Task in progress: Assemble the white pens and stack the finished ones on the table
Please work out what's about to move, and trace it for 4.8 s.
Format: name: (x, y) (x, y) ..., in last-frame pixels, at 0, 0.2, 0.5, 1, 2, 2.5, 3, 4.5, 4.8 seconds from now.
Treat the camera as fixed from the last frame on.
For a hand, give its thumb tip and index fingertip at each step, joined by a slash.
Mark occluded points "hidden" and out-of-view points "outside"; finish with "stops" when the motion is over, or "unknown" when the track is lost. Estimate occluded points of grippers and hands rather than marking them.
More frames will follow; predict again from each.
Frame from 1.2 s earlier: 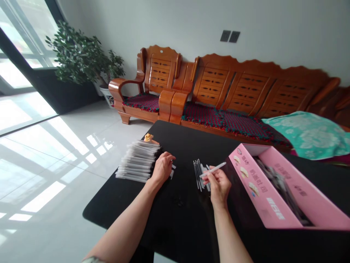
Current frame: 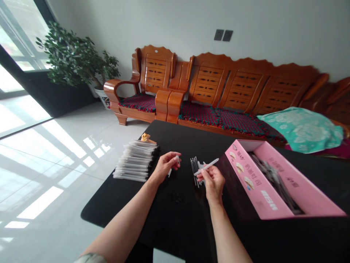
white pen: (207, 167) (206, 166) (213, 166) (213, 166) (219, 166) (223, 166) (221, 166) (217, 168) (216, 167)
thin pen refill: (193, 172) (193, 172) (193, 172) (194, 171) (188, 158) hidden hidden hidden hidden
left hand: (178, 157)/(181, 155) (176, 161)/(177, 158) (174, 163)/(175, 160) (197, 183)/(198, 181) (181, 166)/(181, 168) (183, 169)/(187, 170) (184, 170)/(188, 171) (179, 169)/(180, 170) (180, 199)/(184, 194)
right hand: (202, 168)/(204, 166) (202, 169)/(204, 166) (208, 167)/(210, 165) (208, 167)/(210, 165) (215, 167)/(217, 164) (222, 167)/(224, 165) (218, 166)/(220, 164) (216, 168)/(216, 166) (215, 168)/(214, 166)

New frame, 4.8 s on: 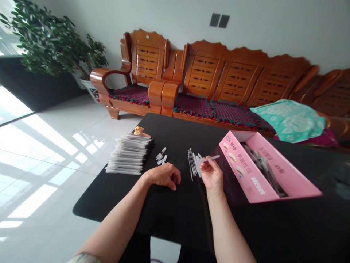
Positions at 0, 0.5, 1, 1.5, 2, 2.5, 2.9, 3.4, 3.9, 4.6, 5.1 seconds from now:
white pen: (209, 159) (209, 158) (202, 160) (200, 160) (200, 160) (201, 160) (200, 160) (199, 161) (199, 160) (200, 160) (202, 161)
left hand: (175, 190)/(179, 186) (180, 176)/(178, 176) (183, 161)/(180, 160) (183, 161)/(181, 160) (185, 163)/(181, 162) (184, 159)/(184, 160) (187, 164)/(184, 159) (186, 162)/(184, 156) (184, 158)/(184, 159) (186, 162)/(184, 162) (179, 155)/(179, 153)
right hand: (209, 159)/(208, 158) (208, 160)/(207, 157) (197, 161)/(198, 159) stops

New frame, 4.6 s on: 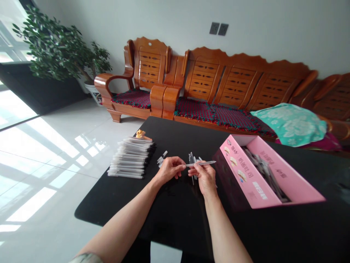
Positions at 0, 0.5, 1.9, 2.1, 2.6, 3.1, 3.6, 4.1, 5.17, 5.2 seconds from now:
white pen: (201, 164) (203, 165) (198, 163) (197, 163) (195, 165) (197, 166) (197, 168) (197, 166) (150, 140) (147, 140)
translucent pen cap: hidden (170, 159) (180, 158) (179, 159) (181, 163) hidden hidden hidden hidden hidden
left hand: (187, 166)/(186, 166) (180, 159)/(180, 157) (180, 158)/(177, 157) (180, 158)/(178, 158) (185, 164)/(185, 164) (189, 168)/(190, 170) (190, 173)/(192, 172) (189, 169)/(190, 167) (136, 138)/(138, 135) (132, 137)/(134, 135)
right hand: (195, 164)/(196, 164) (196, 165)/(198, 165) (203, 162)/(199, 161) (203, 162)/(199, 161) (200, 163)/(197, 162) (202, 162)/(200, 164) (203, 162)/(201, 165) (203, 160)/(200, 165) (207, 161)/(201, 161) (207, 161)/(201, 161)

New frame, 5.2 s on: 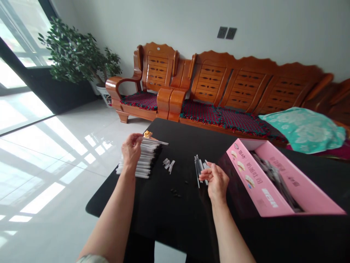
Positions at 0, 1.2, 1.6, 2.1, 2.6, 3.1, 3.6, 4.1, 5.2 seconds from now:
white pen: (154, 141) (144, 142) hidden hidden hidden hidden hidden hidden hidden
white pen: hidden (211, 168) (217, 163) (210, 163) (214, 162) (212, 163) (213, 162) (223, 165) (209, 166)
thin pen refill: (197, 172) (197, 172) (197, 172) (197, 172) (195, 170) (193, 166) (192, 170) (196, 171) (197, 174)
left hand: (141, 138)/(142, 136) (176, 154)/(180, 151) (187, 181)/(189, 180) (185, 174)/(187, 173) (198, 190)/(197, 185) (184, 175)/(187, 173) (181, 177)/(184, 173) (183, 176)/(188, 173) (190, 167)/(191, 166)
right hand: (213, 164)/(208, 164) (216, 173)/(215, 174) (217, 168)/(216, 169) (212, 166)/(210, 169) (214, 165)/(213, 167) (212, 165)/(211, 167) (211, 166)/(211, 166) (221, 165)/(222, 165) (208, 169)/(208, 166)

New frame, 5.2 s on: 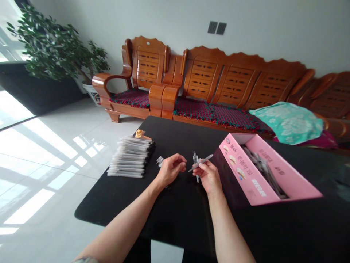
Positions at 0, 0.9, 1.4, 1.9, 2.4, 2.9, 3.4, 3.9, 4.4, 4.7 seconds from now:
left hand: (184, 164)/(185, 163) (177, 170)/(177, 170) (183, 164)/(183, 163) (182, 163)/(182, 162) (184, 166)/(183, 162) (185, 166)/(183, 163) (185, 166)/(182, 162) (185, 163)/(185, 162) (187, 164)/(184, 170) (189, 167)/(186, 167)

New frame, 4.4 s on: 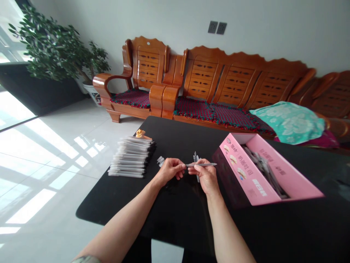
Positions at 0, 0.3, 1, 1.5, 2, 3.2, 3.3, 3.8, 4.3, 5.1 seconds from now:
translucent pen cap: hidden hidden hidden hidden hidden hidden hidden (162, 160) (167, 157) (180, 163)
left hand: (188, 164)/(185, 170) (189, 166)/(187, 167) (186, 162)/(185, 167) (185, 161)/(184, 168) (187, 164)/(184, 171) (179, 189)/(180, 185) (177, 196)/(179, 189) (160, 157)/(163, 155) (171, 154)/(169, 153) (183, 164)/(183, 163)

